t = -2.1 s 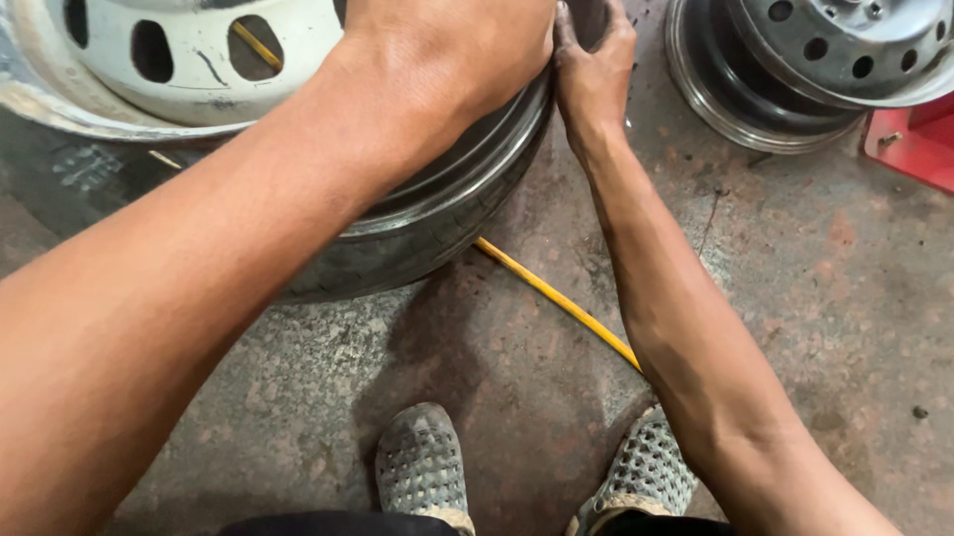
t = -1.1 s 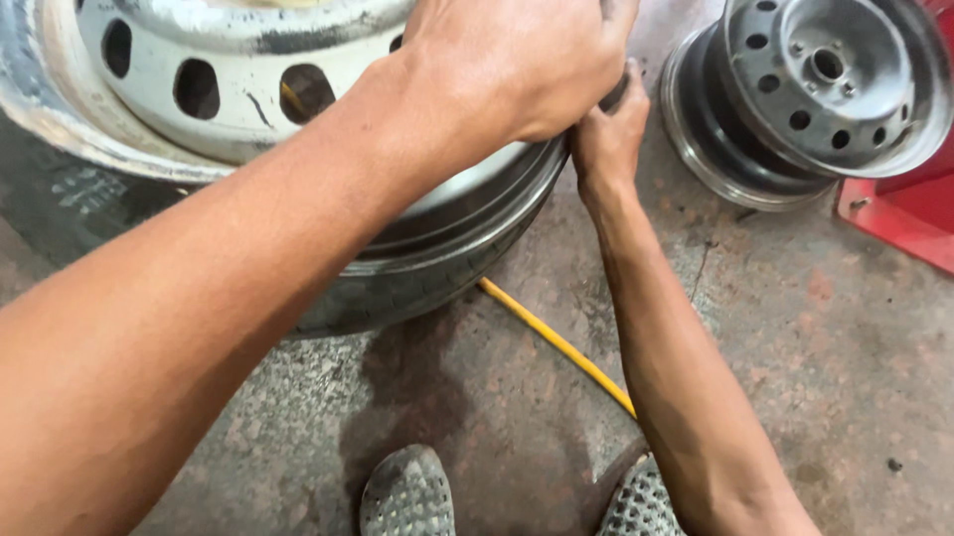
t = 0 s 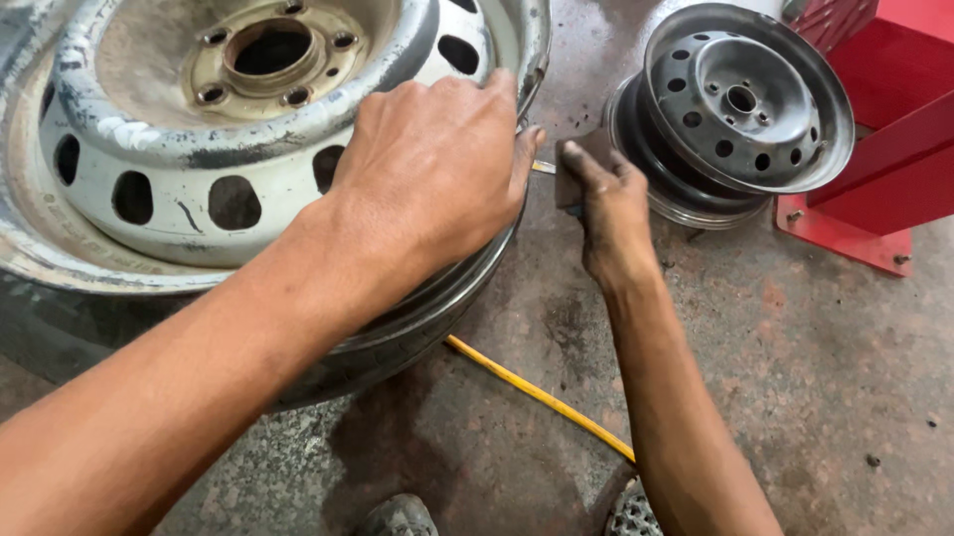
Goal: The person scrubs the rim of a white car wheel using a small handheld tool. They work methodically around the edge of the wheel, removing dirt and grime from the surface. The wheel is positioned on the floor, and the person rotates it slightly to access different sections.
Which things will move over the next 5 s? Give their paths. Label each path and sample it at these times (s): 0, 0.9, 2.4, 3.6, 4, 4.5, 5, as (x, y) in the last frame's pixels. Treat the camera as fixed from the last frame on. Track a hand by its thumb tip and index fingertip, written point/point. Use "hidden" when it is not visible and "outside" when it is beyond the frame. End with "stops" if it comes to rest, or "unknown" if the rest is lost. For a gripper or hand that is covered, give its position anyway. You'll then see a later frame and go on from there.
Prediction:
white steel wheel rim: (268, 97) (276, 98) (299, 94) (280, 91) (287, 83) (312, 72) (301, 71)
dark piece of sandpaper: (578, 170) (548, 215) (555, 195) (529, 263) (552, 208) (550, 165) (555, 188)
left hand: (532, 133)/(488, 117) (506, 187)/(490, 147) (572, 101)/(511, 133) (555, 98)/(523, 113) (548, 133)/(533, 69) (554, 122)/(543, 72) (552, 122)/(542, 80)
right hand: (571, 147)/(582, 143) (517, 206)/(525, 201) (524, 177)/(528, 176) (507, 226)/(524, 227) (525, 181)/(524, 186) (522, 169)/(530, 145) (525, 177)/(531, 156)

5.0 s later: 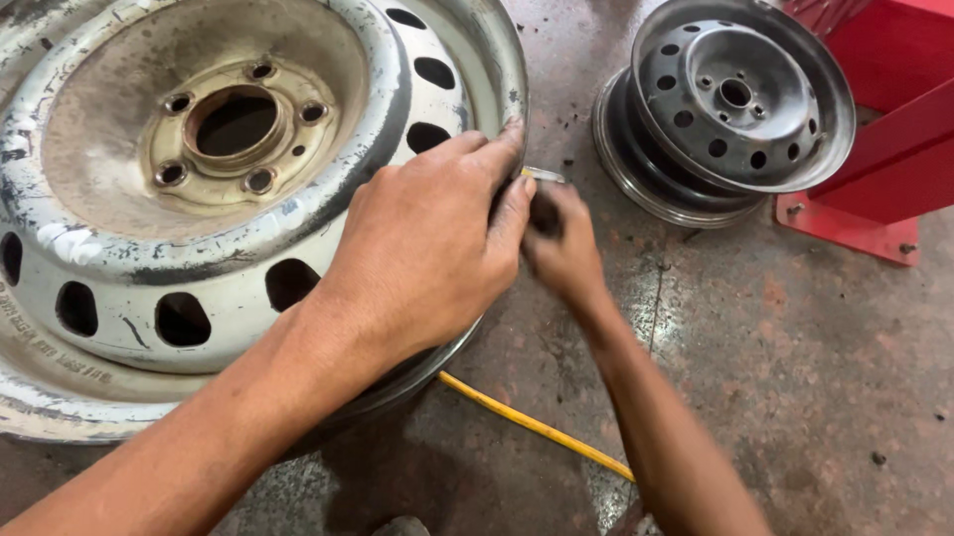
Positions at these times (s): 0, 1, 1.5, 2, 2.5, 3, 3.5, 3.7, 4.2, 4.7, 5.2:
white steel wheel rim: (232, 158) (229, 157) (243, 158) (242, 154) (237, 168) (233, 169) (244, 153) (254, 146) (270, 118) (257, 122) (253, 148)
dark piece of sandpaper: (544, 214) (540, 231) (543, 190) (538, 168) (543, 239) (541, 237) (544, 204) (534, 167) (532, 170) (542, 213) (540, 161)
left hand: (519, 185)/(509, 130) (515, 182)/(505, 125) (517, 189)/(508, 133) (524, 184)/(516, 133) (526, 183)/(515, 131) (522, 184)/(499, 143) (526, 181)/(507, 141) (523, 185)/(508, 150) (527, 185)/(512, 154) (522, 182)/(514, 137) (524, 185)/(511, 143)
right hand: (511, 204)/(517, 181) (505, 219)/(512, 209) (505, 186)/(508, 180) (507, 177)/(509, 154) (508, 234)/(517, 212) (508, 242)/(517, 212) (511, 193)/(510, 173) (505, 177)/(511, 155) (509, 179)/(511, 159) (512, 203)/(522, 169) (506, 177)/(504, 164)

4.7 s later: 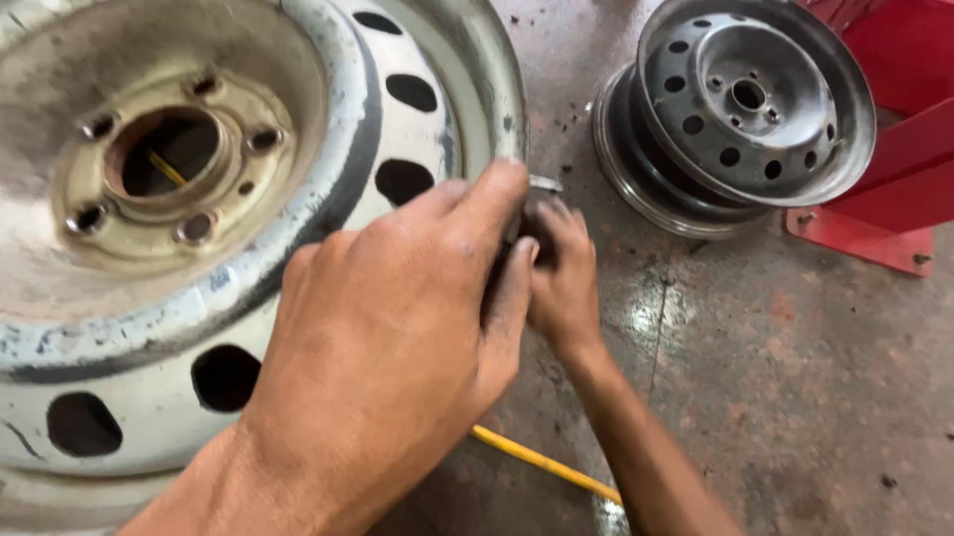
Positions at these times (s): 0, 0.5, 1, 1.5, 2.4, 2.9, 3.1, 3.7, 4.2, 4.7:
white steel wheel rim: (170, 197) (168, 229) (164, 200) (137, 211) (189, 230) (177, 214) (175, 214) (155, 217) (178, 230) (160, 218)
dark piece of sandpaper: (541, 238) (538, 182) (553, 243) (525, 288) (536, 203) (542, 202) (526, 165) (542, 200) (535, 204) (539, 218)
left hand: (522, 248)/(510, 189) (525, 252)/(507, 197) (530, 238)/(506, 189) (516, 234)/(491, 204) (481, 284)/(497, 190) (534, 254)/(502, 217) (531, 257)/(503, 215) (521, 250)/(485, 250) (525, 246)/(498, 225) (530, 244)/(503, 218)
right hand: (508, 228)/(517, 189) (501, 202)/(498, 185) (512, 248)/(527, 232) (494, 254)/(516, 231) (502, 212)/(520, 190) (509, 216)/(508, 181) (504, 195)/(504, 172) (496, 193)/(492, 185) (501, 202)/(499, 199) (499, 197)/(499, 192)

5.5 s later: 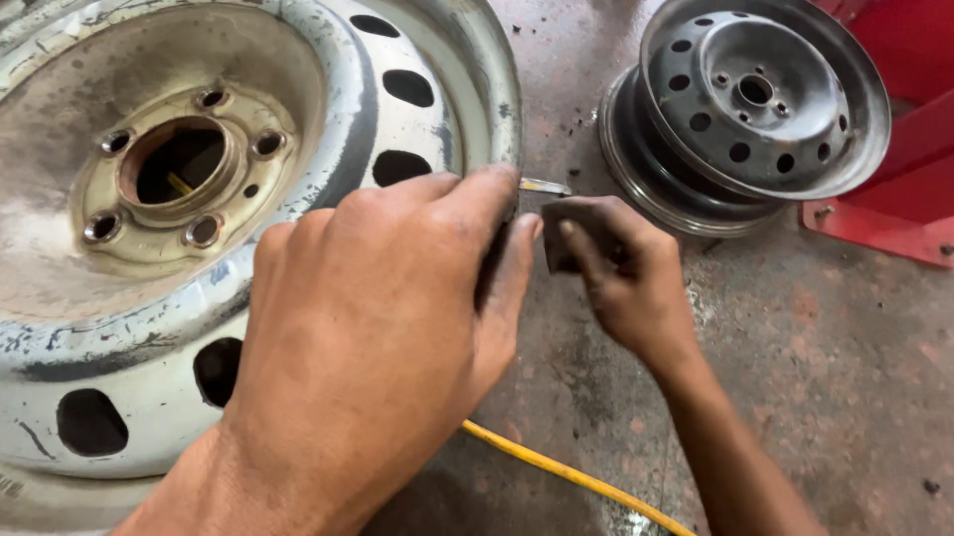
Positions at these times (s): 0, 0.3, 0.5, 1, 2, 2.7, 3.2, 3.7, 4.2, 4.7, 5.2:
white steel wheel rim: (179, 201) (168, 199) (161, 193) (159, 176) (146, 201) (178, 216) (184, 224) (137, 244) (108, 236) (130, 220) (113, 213)
dark piece of sandpaper: (575, 237) (546, 279) (548, 240) (521, 190) (516, 336) (647, 161) (516, 318) (576, 177) (516, 242) (523, 254) (527, 210)
left hand: (527, 228)/(499, 207) (529, 223)/(499, 207) (525, 220)/(496, 197) (523, 231)/(502, 206) (522, 209)/(483, 219) (508, 248)/(462, 254) (312, 514)/(203, 491) (466, 304)/(359, 368) (458, 292)/(370, 376) (476, 283)/(380, 368) (467, 292)/(387, 368)
right hand: (561, 228)/(556, 205) (527, 299)/(512, 247) (528, 272)/(508, 235) (516, 222)/(507, 207) (510, 359)/(485, 299) (625, 206)/(607, 148) (526, 328)/(551, 270) (568, 207)/(588, 144) (516, 228)/(547, 205) (506, 234)/(520, 226) (491, 197)/(495, 190)

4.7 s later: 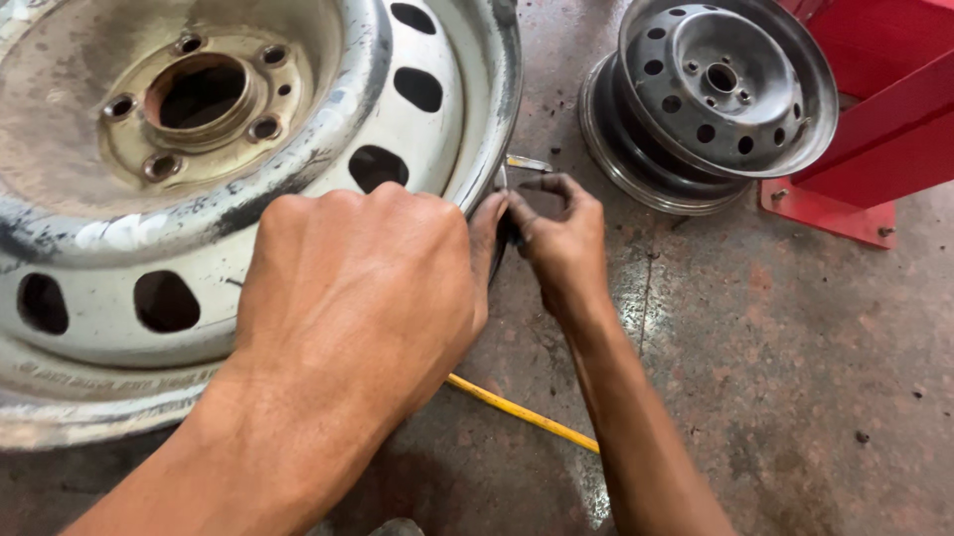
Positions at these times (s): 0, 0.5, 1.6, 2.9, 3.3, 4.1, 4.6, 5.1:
white steel wheel rim: (203, 137) (182, 134) (173, 137) (189, 130) (193, 118) (210, 127) (171, 120) (192, 152)
dark piece of sandpaper: (522, 213) (525, 171) (512, 117) (525, 209) (522, 167) (519, 144) (507, 239) (534, 174)
left hand: (496, 209)/(409, 288) (487, 221)/(413, 290) (485, 211)/(418, 250) (467, 215)/(411, 248) (480, 213)/(422, 245) (490, 205)/(424, 242) (473, 203)/(425, 229) (479, 198)/(434, 241)
right hand: (507, 193)/(519, 187) (493, 159)/(496, 152) (481, 141)/(495, 130) (494, 189)/(506, 188) (494, 156)/(498, 163) (493, 138)/(496, 136) (497, 196)/(502, 210) (510, 165)/(517, 169)

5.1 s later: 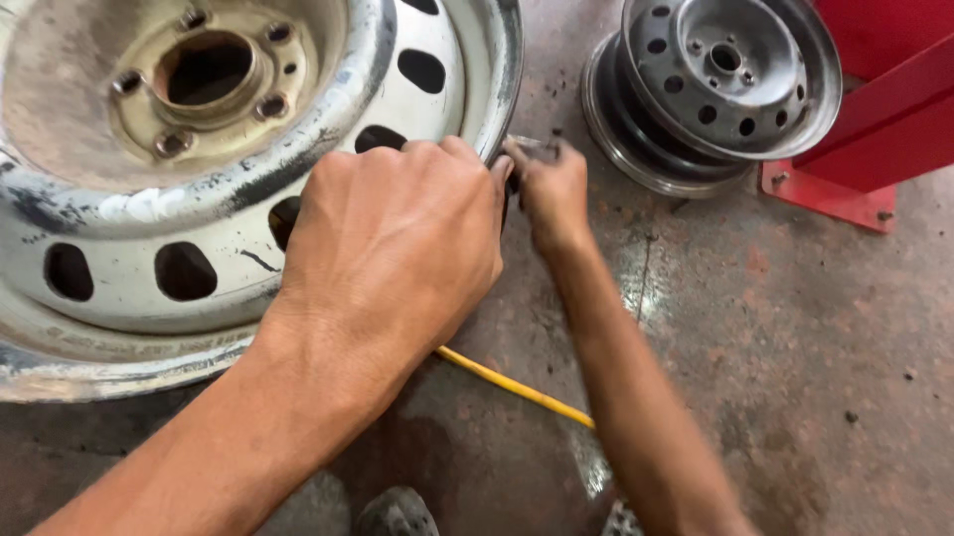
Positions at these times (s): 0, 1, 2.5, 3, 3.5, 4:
white steel wheel rim: (209, 116) (173, 88) (209, 101) (217, 93) (237, 77) (239, 78)
dark piece of sandpaper: (534, 156) (576, 197) (553, 50) (533, 162) (538, 106) (536, 128)
left hand: (487, 172)/(441, 214) (505, 168)/(449, 213) (441, 235)/(366, 289) (497, 208)/(415, 274) (522, 199)/(449, 239) (518, 212)/(444, 246)
right hand: (511, 146)/(518, 151) (541, 235)/(511, 184) (561, 54)/(575, 30) (510, 147)/(541, 130) (502, 125)/(500, 98) (500, 131)/(498, 98)

